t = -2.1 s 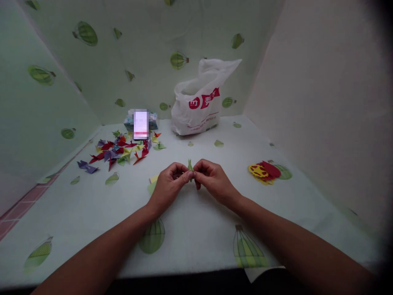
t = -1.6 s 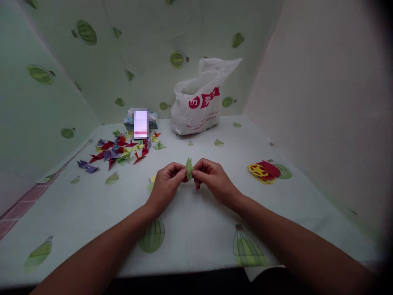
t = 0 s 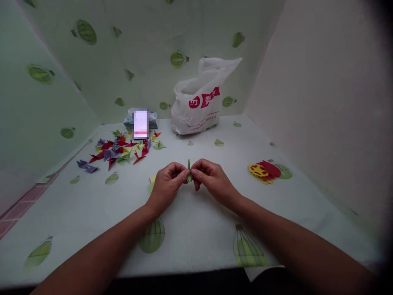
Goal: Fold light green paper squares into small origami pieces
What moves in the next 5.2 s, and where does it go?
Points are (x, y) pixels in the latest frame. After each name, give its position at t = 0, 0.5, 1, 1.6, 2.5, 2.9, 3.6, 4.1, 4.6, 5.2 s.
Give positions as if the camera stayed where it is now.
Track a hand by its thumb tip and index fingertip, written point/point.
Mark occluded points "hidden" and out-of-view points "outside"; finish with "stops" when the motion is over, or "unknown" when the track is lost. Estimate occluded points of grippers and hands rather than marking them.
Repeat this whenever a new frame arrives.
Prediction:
left hand: (190, 170)/(187, 175) (193, 174)/(188, 176) (190, 172)/(187, 174) (191, 171)/(192, 175) (192, 172)/(189, 174) (193, 177)/(189, 175) (188, 169)/(183, 177) (193, 173)/(188, 173) (190, 170)/(189, 174) (183, 168)/(181, 175)
right hand: (191, 169)/(194, 174) (193, 167)/(196, 174) (191, 171)/(193, 176) (190, 169)/(198, 175) (191, 169)/(195, 177) (189, 171)/(193, 180) (188, 175)/(197, 183) (193, 177)/(197, 183) (192, 175)/(196, 183) (201, 127)/(208, 123)

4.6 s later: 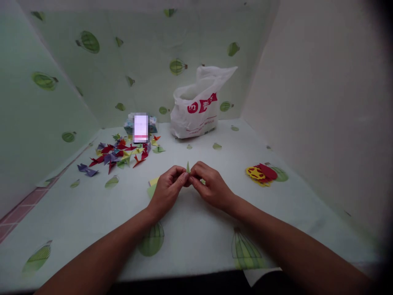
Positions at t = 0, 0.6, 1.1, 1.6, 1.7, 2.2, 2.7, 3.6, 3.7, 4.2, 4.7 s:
light green folded origami piece: (188, 170) (183, 173) (179, 171) (181, 170) (180, 170) (174, 161) (178, 165) (178, 164) (177, 163) (175, 159) (180, 164)
white plastic bag with red print: (196, 108) (196, 108) (220, 107) (248, 106) (255, 105) (259, 103) stops
left hand: (189, 174)/(188, 177) (182, 171)/(179, 178) (177, 170)/(176, 176) (177, 171)/(177, 176) (177, 170)/(177, 176) (173, 162)/(173, 166) (177, 163)/(176, 167) (177, 162)/(178, 167) (176, 163)/(176, 168) (174, 164)/(174, 167) (180, 169)/(178, 168)
right hand: (191, 178)/(194, 185) (199, 131)/(206, 127) unknown

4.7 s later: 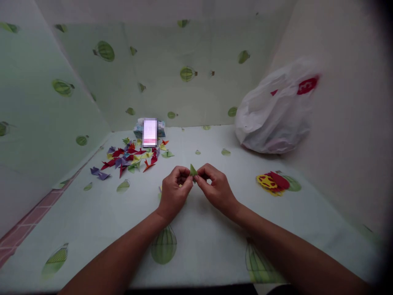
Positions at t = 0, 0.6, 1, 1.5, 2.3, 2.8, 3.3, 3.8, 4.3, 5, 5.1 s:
light green folded origami piece: (193, 171) (195, 174) (194, 179) (194, 181) (196, 174) (196, 175) (194, 176) (197, 176) (196, 180) (194, 175) (194, 175)
left hand: (194, 176)/(190, 175) (196, 178)/(194, 176) (193, 178)/(193, 176) (192, 174)/(188, 172) (196, 176)/(193, 178) (197, 178)/(193, 181) (195, 174)/(192, 177) (196, 175)/(195, 179) (192, 173)/(189, 182) (193, 176)/(192, 183) (194, 176)/(192, 183)

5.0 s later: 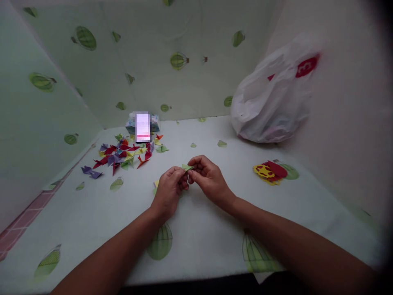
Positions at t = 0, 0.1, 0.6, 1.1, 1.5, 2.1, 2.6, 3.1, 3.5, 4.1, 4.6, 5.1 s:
right hand: (188, 173)/(190, 167) (188, 172)/(190, 167) (189, 172)/(191, 168) (192, 170)/(194, 169) (191, 167)/(192, 166) (190, 169)/(191, 166) (191, 169)/(192, 169) (191, 169)/(193, 170) (191, 170)/(192, 171) (188, 168)/(193, 171) (189, 166)/(195, 173) (189, 167)/(195, 179)

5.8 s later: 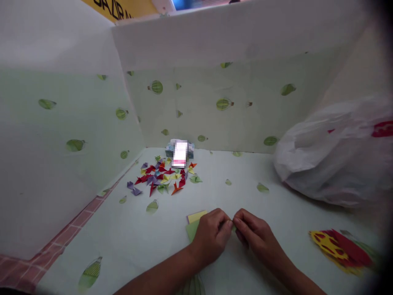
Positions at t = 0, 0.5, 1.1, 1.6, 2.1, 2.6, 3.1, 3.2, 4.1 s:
light green folded origami piece: (233, 226) (237, 227) (234, 216) (235, 220) (232, 216) stops
left hand: (232, 222)/(227, 232) (234, 225)/(231, 238) (235, 219)/(229, 227) (236, 219)/(233, 226) (232, 219)/(228, 222) (235, 220)/(228, 214) stops
right hand: (233, 216)/(238, 231) (235, 213)/(240, 231) (235, 219)/(239, 227) (237, 216)/(239, 221) (233, 222)/(238, 225) stops

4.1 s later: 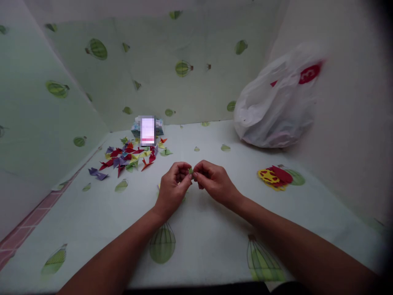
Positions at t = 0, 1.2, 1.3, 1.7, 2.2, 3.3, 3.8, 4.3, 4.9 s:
left hand: (193, 174)/(189, 168) (191, 175)/(191, 175) (191, 174)/(191, 175) (192, 172)/(189, 173) (193, 173)/(190, 177) stops

